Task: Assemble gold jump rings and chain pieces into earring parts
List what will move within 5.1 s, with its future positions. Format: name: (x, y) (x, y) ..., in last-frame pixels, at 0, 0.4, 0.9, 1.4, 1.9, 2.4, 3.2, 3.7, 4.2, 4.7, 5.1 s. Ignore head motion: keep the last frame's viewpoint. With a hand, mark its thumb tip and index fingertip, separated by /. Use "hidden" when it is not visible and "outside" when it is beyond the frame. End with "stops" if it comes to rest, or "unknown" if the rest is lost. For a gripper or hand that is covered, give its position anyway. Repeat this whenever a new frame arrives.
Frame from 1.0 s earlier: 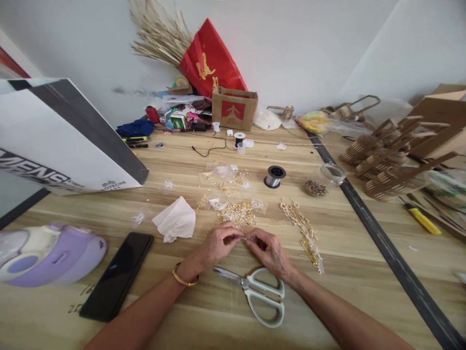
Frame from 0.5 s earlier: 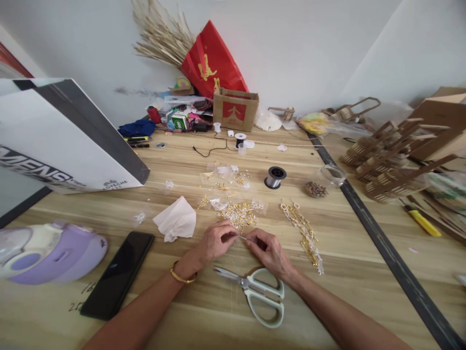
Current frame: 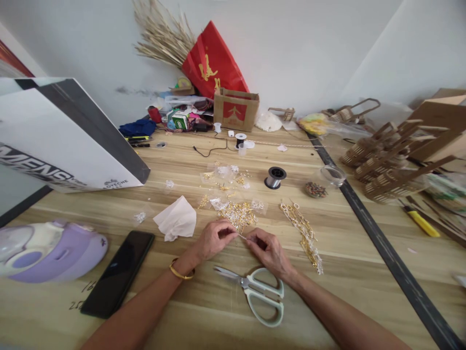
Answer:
left hand: (237, 234)/(236, 238) (240, 235)/(236, 240) (244, 242)/(237, 245) (244, 239)/(240, 242) (245, 239)/(243, 243) (244, 242)/(243, 240) stops

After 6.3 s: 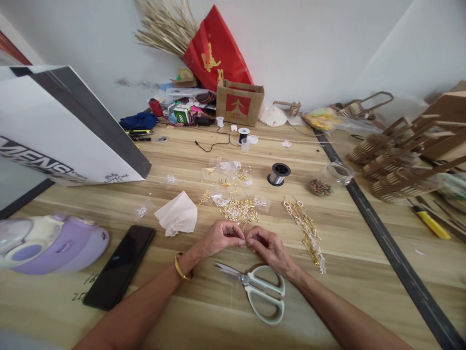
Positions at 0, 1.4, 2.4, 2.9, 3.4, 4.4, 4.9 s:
small gold beaded earring piece with rings: (245, 242) (245, 243) (245, 244) (245, 240) (248, 231) (247, 236) (253, 238)
left hand: (247, 246)/(243, 241) (247, 245)/(245, 241) (248, 244)/(245, 244) (246, 237)/(243, 239) (246, 238)/(243, 240) (248, 242)/(246, 243) (244, 236)/(247, 236)
right hand: (249, 241)/(248, 246) (244, 245)/(249, 246) (244, 247)/(249, 247) (249, 238)/(248, 242) (254, 235)/(251, 234) (248, 244)/(245, 244) (256, 234)/(254, 237)

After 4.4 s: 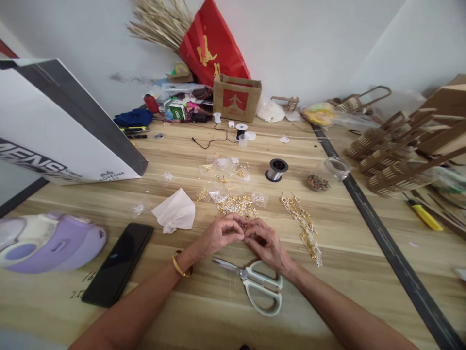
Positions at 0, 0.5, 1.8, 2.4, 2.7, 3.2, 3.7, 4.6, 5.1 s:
small gold beaded earring piece with rings: (245, 231) (251, 234) (250, 234) (248, 232) (248, 232) (248, 232) (248, 232) (243, 227) (236, 228)
left hand: (246, 238)/(244, 239) (241, 232)/(245, 232) (238, 235)/(242, 231) (236, 235)/(237, 239) (236, 234)/(236, 239) (235, 230)/(235, 233) (234, 230)/(235, 233) (233, 227)/(234, 229) (233, 224)/(233, 229)
right hand: (245, 239)/(242, 239) (254, 230)/(252, 232) (259, 226)/(257, 229) (265, 222)/(259, 216) (260, 228)/(256, 231) (260, 228)/(260, 233) (260, 224)/(254, 231) (255, 225)/(257, 231) (247, 225)/(246, 229)

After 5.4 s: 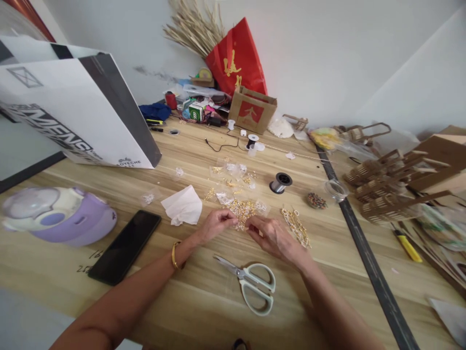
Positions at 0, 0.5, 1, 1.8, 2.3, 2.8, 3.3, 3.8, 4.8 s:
small gold beaded earring piece with rings: (240, 227) (239, 227) (240, 228) (239, 227) (238, 225) (239, 226) (245, 231) (251, 239) (250, 237)
left hand: (240, 221)/(236, 226) (239, 221)/(236, 227) (239, 223)/(236, 226) (239, 223)/(234, 225) (237, 221)/(233, 221) (237, 222)/(234, 223) (241, 227)/(239, 231) (246, 235)/(243, 239) (243, 233)/(240, 239)
right hand: (251, 231)/(249, 234) (243, 234)/(242, 230) (247, 228)/(243, 232) (254, 225)/(254, 230) (259, 225)/(260, 230) (261, 226)/(257, 223) (256, 231)/(251, 233) (257, 237)/(257, 244) (257, 234)/(256, 237)

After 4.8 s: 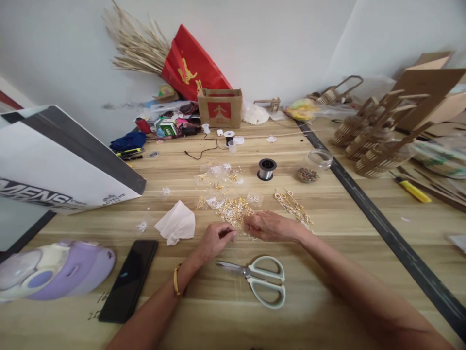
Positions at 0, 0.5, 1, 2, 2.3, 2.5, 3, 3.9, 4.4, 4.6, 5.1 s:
right hand: (251, 230)/(251, 233) (253, 230)/(250, 233) (250, 231)/(252, 237) (245, 229)/(250, 234) (245, 230)/(250, 232) (247, 227)/(252, 231) (254, 221)/(258, 224) (258, 220)/(264, 225) (263, 225)/(259, 219) (254, 228)/(248, 225) (246, 231)/(248, 238)

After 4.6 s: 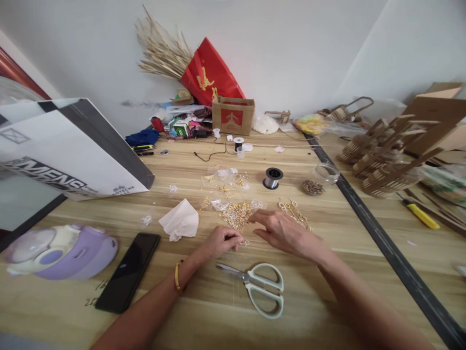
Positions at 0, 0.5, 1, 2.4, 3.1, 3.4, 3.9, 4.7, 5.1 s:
small gold beaded earring piece with rings: (245, 243) (244, 243) (244, 242) (243, 243) (243, 244) (243, 244) (242, 243) (238, 248) (236, 247)
right hand: (258, 232)/(252, 229) (249, 235)/(250, 242) (244, 234)/(248, 239) (244, 234)/(248, 240) (247, 236)/(249, 243) (246, 237)/(249, 244) (247, 236)/(250, 242) (243, 241)/(245, 247) (240, 239)/(241, 244)

